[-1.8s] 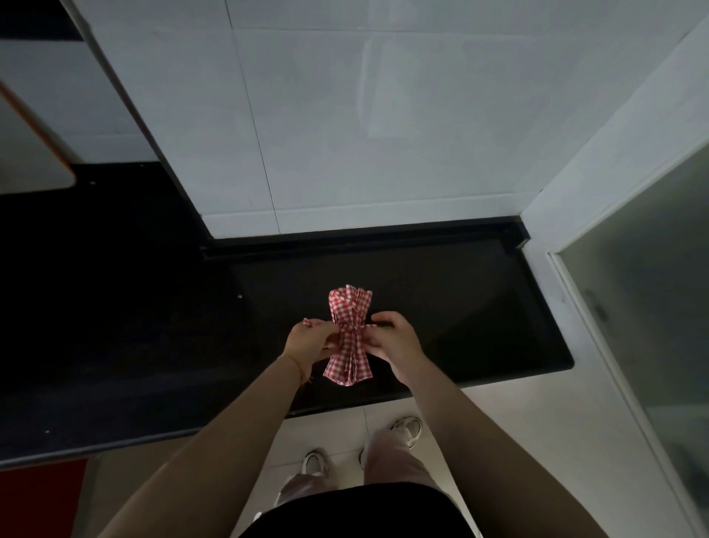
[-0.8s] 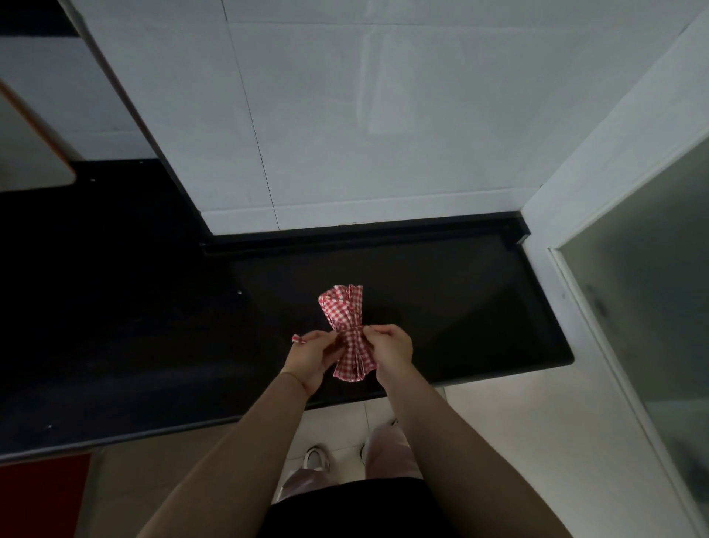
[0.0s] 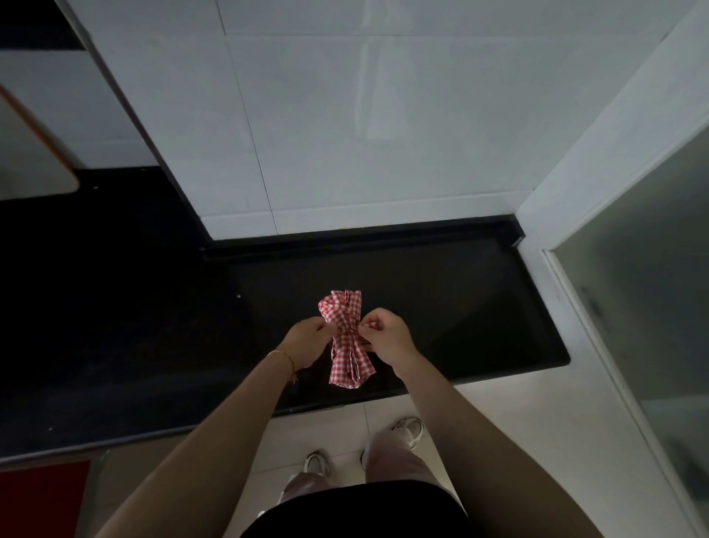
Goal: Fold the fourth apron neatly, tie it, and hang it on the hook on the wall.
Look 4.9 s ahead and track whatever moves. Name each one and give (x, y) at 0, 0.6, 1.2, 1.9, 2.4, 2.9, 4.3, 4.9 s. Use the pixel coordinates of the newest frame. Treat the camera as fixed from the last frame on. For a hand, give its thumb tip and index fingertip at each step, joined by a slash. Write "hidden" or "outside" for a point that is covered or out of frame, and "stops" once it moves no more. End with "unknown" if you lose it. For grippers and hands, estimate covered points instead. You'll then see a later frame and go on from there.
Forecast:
red and white gingham apron: (346, 337) (342, 341) (343, 338) (343, 336) (342, 329) (356, 338) (372, 311) (372, 308)
left hand: (334, 324)/(332, 340) (344, 321)/(349, 324) (349, 324)/(352, 328) (340, 318)/(349, 319) (345, 312)/(352, 314) (345, 327)/(346, 329) (368, 300)/(372, 296) (368, 289)/(366, 296)
right hand: (360, 327)/(359, 325) (351, 323)/(349, 325) (350, 306)/(343, 303) (343, 318)/(336, 312) (344, 318)/(339, 306) (344, 325)/(341, 320) (372, 296)/(370, 298) (372, 297)/(367, 294)

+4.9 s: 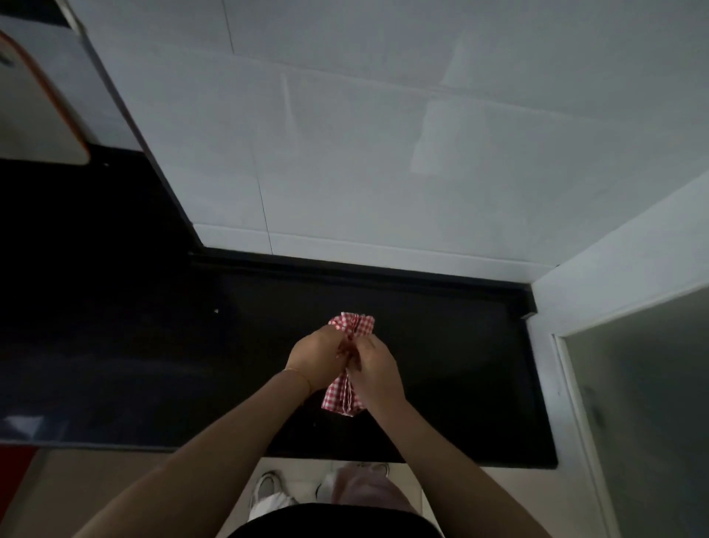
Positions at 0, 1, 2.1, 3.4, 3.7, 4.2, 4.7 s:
red and white gingham apron: (348, 363) (347, 353) (353, 363) (356, 380) (352, 378) (337, 314) (378, 266)
left hand: (348, 341)/(345, 347) (345, 342)/(348, 332) (349, 345)/(349, 355) (348, 374)/(341, 387) (350, 375)/(346, 389) (332, 319)/(322, 339) (326, 226)/(388, 142)
right hand: (350, 350)/(347, 345) (350, 338)/(346, 331) (358, 353)/(354, 348) (356, 363)/(351, 373) (360, 361)/(358, 367) (351, 298)/(347, 306) (387, 165)/(381, 183)

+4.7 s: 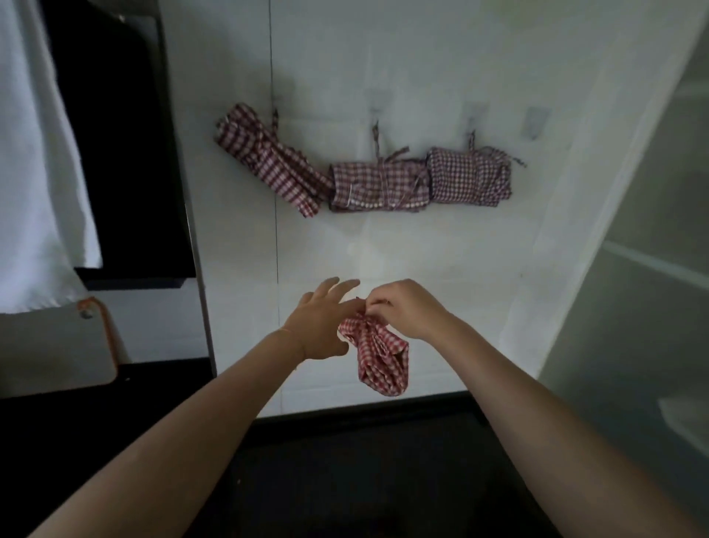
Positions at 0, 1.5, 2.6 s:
red and white gingham apron: (378, 353) (550, 202) (535, 161)
left hand: (347, 344)/(366, 301) (550, 199)/(540, 178) (537, 142)/(529, 119)
right hand: (370, 308)/(369, 316) (552, 170)/(551, 182) (542, 124)/(538, 134)

